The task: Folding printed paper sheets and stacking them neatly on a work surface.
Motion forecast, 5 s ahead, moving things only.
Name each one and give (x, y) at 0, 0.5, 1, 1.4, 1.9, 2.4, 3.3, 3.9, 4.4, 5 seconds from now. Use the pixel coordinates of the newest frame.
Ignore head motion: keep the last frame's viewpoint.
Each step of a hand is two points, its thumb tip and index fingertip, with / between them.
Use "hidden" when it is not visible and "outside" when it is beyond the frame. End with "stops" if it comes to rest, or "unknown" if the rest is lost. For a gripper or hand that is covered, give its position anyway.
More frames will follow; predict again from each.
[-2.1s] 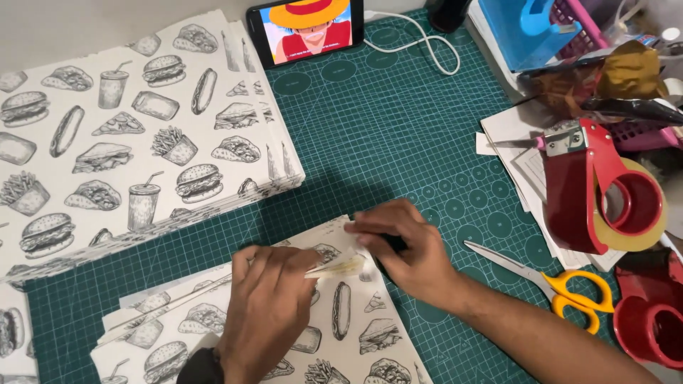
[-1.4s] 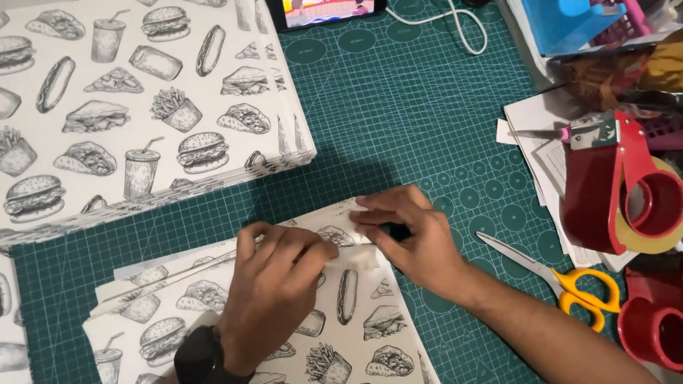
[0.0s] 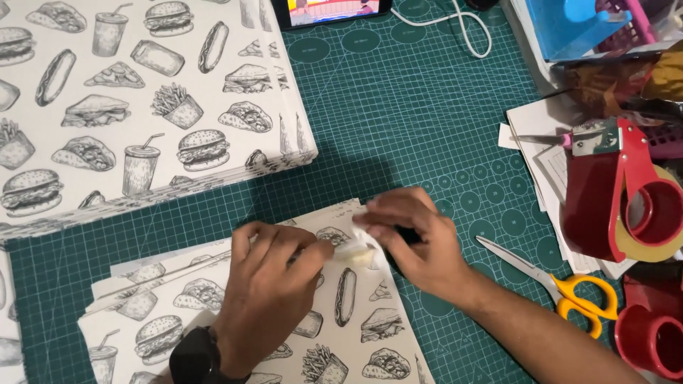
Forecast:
bunch of food-printed paper sheets: (280, 331) (273, 338) (273, 349) (271, 346) (276, 341) (275, 344) (277, 342) (276, 340) (276, 338) (282, 342)
left hand: (312, 252)/(327, 250) (313, 256)/(327, 248) (317, 272)/(323, 264) (317, 267)/(327, 248) (304, 271)/(317, 270) (324, 275)/(321, 263) (309, 272)/(318, 264) (305, 264)/(306, 275) (307, 264)/(312, 266) (301, 275)/(309, 264)
right hand: (375, 227)/(371, 207) (375, 231)/(376, 214) (358, 238)/(361, 209) (356, 239)/(363, 205) (360, 254)/(362, 239) (360, 259)/(362, 242) (358, 246)/(360, 221) (360, 243)/(364, 216) (370, 239)/(371, 224) (371, 244)/(368, 223)

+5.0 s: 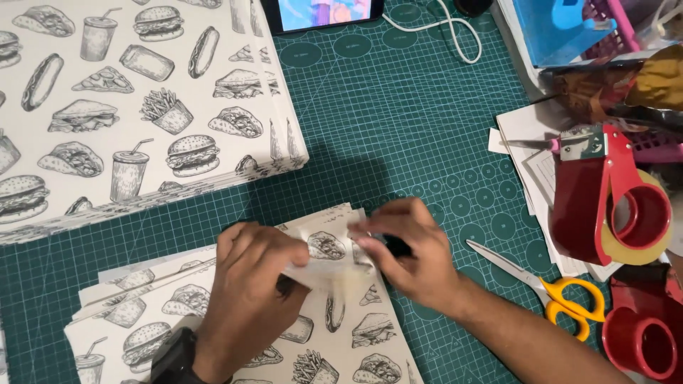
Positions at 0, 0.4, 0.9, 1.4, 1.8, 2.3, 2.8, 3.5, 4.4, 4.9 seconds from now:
bunch of food-printed paper sheets: (272, 346) (268, 345) (267, 345) (268, 344) (256, 348) (245, 363) (244, 360) (247, 357) (272, 341) (271, 342)
left hand: (292, 277)/(300, 266) (311, 276)/(310, 268) (304, 274)/(310, 265) (310, 273)/(310, 266) (289, 282)/(307, 269) (297, 273)/(308, 266) (299, 265)/(305, 264) (284, 272)/(303, 270) (296, 273)/(310, 269) (309, 277)/(316, 261)
right hand: (362, 246)/(360, 225) (357, 256)/(364, 240) (358, 260)/(363, 242) (359, 259)/(363, 241) (347, 245)/(348, 233) (346, 245)/(353, 218) (346, 241)/(355, 208) (349, 248)/(370, 212) (350, 244)/(355, 212) (351, 246)/(351, 218)

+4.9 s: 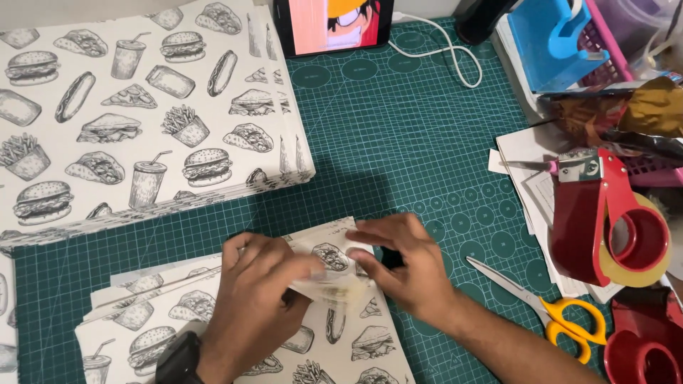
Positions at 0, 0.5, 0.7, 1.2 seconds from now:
bunch of food-printed paper sheets: (274, 352) (274, 358) (273, 359) outside
right hand: (354, 260)/(355, 233) (352, 268)/(356, 250) (357, 293)/(359, 279) (359, 346)/(345, 267)

